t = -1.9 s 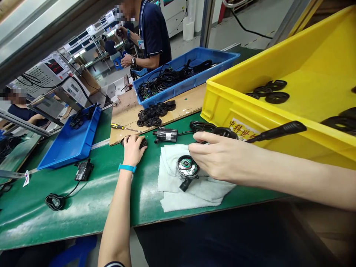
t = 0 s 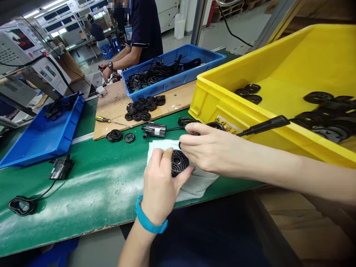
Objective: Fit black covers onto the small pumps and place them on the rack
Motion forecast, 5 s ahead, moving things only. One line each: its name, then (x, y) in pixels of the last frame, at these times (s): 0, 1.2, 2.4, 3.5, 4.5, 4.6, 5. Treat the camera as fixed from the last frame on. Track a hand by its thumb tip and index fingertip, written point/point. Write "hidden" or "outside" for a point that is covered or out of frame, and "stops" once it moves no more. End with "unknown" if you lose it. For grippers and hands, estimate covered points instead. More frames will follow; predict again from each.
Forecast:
black pump with coiled cable: (180, 165) (176, 164) (175, 164) (173, 162) (178, 160) (177, 160) (176, 162)
round black ribbed cover: (179, 162) (175, 159) (175, 159) (173, 160) (187, 154) (186, 153) (184, 156)
left hand: (188, 163)/(176, 148) (188, 165)/(175, 147) (183, 161)/(178, 152) (179, 156)/(175, 148) (181, 157)/(177, 150) (181, 157)/(178, 150) (179, 160)/(176, 151)
right hand: (181, 150)/(189, 151) (182, 149)/(188, 159) (182, 150)/(192, 166) (184, 148)/(183, 149) (183, 150)/(172, 151) (182, 149)/(171, 149) (179, 151)/(168, 147)

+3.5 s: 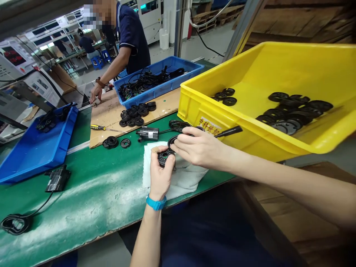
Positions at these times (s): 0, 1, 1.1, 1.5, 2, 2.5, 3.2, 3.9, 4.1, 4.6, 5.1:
black pump with coiled cable: (166, 160) (171, 158) (170, 158) (169, 160) (172, 161) (173, 161) (169, 163) (174, 162) (175, 159) (167, 162) (173, 162)
round black ribbed cover: (165, 157) (174, 153) (173, 153) (172, 156) (175, 156) (178, 155) (172, 156) (177, 155) (178, 152) (168, 157) (175, 154)
left hand: (172, 154)/(167, 148) (173, 156)/(170, 150) (173, 155)/(170, 149) (172, 158)/(169, 150) (170, 156)/(166, 149) (168, 147)/(158, 145) (161, 147)/(159, 146) (165, 147)/(160, 148) (165, 148)/(161, 149) (164, 145)/(161, 147) (182, 168)/(172, 147)
right hand: (174, 147)/(174, 148) (174, 149)/(165, 150) (173, 149)/(164, 149) (171, 150)/(162, 148) (173, 149)/(162, 149) (171, 149)/(163, 149) (169, 151)/(161, 148) (171, 149)/(160, 144) (172, 144)/(162, 135) (162, 144)/(155, 133) (173, 140)/(164, 135)

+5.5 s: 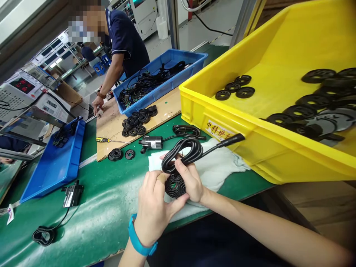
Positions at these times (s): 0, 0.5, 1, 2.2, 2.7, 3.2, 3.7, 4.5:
black pump with coiled cable: (176, 186) (176, 185) (175, 187) (172, 183) (172, 183) (170, 183) (170, 181) (168, 181)
round black ribbed cover: (175, 185) (175, 184) (173, 185) (132, 180) (131, 183) stops
left hand: (186, 190)/(173, 176) (181, 194)/(174, 187) (180, 194)/(173, 190) (137, 184)/(136, 183) (176, 192)/(155, 173) (179, 187)/(175, 178) (178, 186)/(175, 176) (179, 188)/(169, 174)
right hand: (176, 157)/(161, 161) (169, 153)/(163, 167) (166, 156)/(162, 169) (168, 152)/(160, 164) (172, 152)/(160, 154) (171, 155)/(162, 154) (169, 161)/(165, 157) (166, 162)/(162, 160)

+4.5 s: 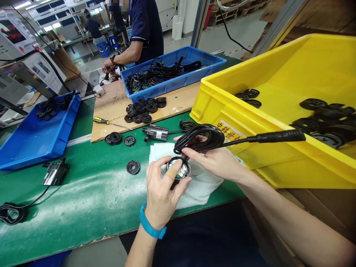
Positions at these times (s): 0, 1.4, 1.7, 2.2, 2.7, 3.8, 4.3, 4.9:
round black ribbed cover: (133, 167) (185, 171) (183, 168) (184, 168) (182, 168) (185, 165) stops
left hand: (187, 178)/(183, 162) (184, 179)/(181, 158) (185, 175)/(179, 157) (189, 175)/(178, 160) (188, 173)/(177, 158) (183, 164)/(173, 146) (176, 161)/(172, 146) (174, 153)/(168, 150)
right hand: (182, 149)/(173, 147) (185, 150)/(176, 150) (185, 150)/(176, 150) (184, 151)/(176, 150) (182, 161)/(175, 152) (186, 159)/(172, 146) (183, 158)/(170, 145) (183, 155)/(171, 147)

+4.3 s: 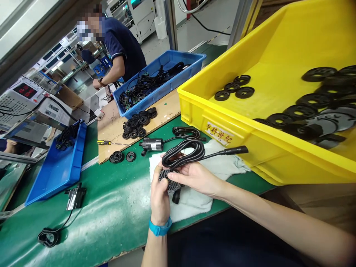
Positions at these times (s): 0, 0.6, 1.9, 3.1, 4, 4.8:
round black ribbed cover: (168, 179) (171, 181) (171, 188) (169, 184) (166, 180) (166, 177)
left hand: (165, 176)/(163, 160) (163, 169)/(160, 165) (179, 193)/(171, 173) (174, 188)/(168, 172) (162, 169)/(166, 167) (157, 168)/(155, 155)
right hand: (168, 175)/(158, 162) (167, 172)/(159, 163) (175, 190)/(163, 177) (179, 192)/(168, 174) (163, 171)/(153, 169) (159, 176)/(153, 167)

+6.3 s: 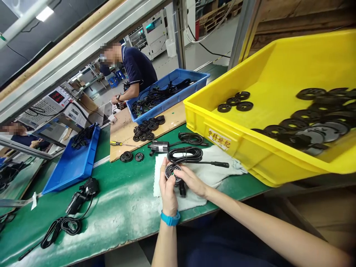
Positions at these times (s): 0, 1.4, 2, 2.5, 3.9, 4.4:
black pump with coiled cable: (174, 175) (167, 160) (164, 150) stops
black pump with coiled cable: (91, 187) (91, 187) (91, 187) (88, 192) (162, 183) (176, 179)
left hand: (170, 173)/(165, 158) (165, 164)/(168, 152) (155, 158)/(146, 149) (96, 190)/(89, 194) (161, 180)/(155, 173) (183, 161)/(175, 169)
right hand: (171, 170)/(164, 168) (182, 150)/(187, 160) (181, 164)/(180, 158) (158, 178)/(154, 174) outside/(182, 226) (206, 199)/(203, 196)

